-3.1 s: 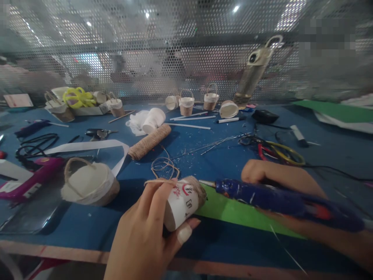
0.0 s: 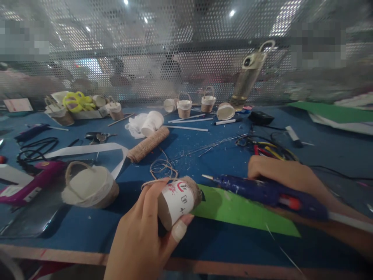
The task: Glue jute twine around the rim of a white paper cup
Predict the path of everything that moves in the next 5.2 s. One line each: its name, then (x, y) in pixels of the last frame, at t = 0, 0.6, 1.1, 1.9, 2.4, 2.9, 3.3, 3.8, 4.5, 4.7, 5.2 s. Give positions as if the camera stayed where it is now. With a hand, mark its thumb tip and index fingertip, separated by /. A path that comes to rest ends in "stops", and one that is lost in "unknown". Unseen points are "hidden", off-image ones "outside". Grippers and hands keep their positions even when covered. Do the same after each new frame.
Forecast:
white printed paper cup: (178, 201) (180, 204) (183, 205) stops
blue hot glue gun: hidden (227, 182) (234, 196) stops
strand of jute twine: (160, 180) (160, 183) (172, 176) (182, 174) (180, 179) (179, 181) stops
left hand: (184, 210)/(170, 186) (187, 213)/(174, 190) (188, 218)/(175, 190) (189, 218)/(175, 190) (189, 219)/(176, 190) (189, 219)/(176, 192) (188, 218)/(175, 192) (190, 220)/(175, 192) (190, 221)/(174, 191) stops

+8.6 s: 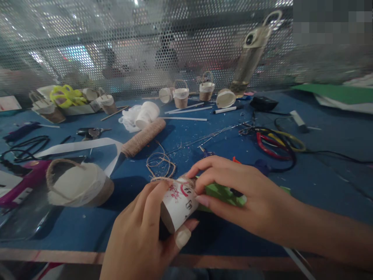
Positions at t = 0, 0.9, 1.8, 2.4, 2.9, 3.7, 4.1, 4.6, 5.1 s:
strand of jute twine: (173, 180) (172, 180) (172, 184) (172, 185) stops

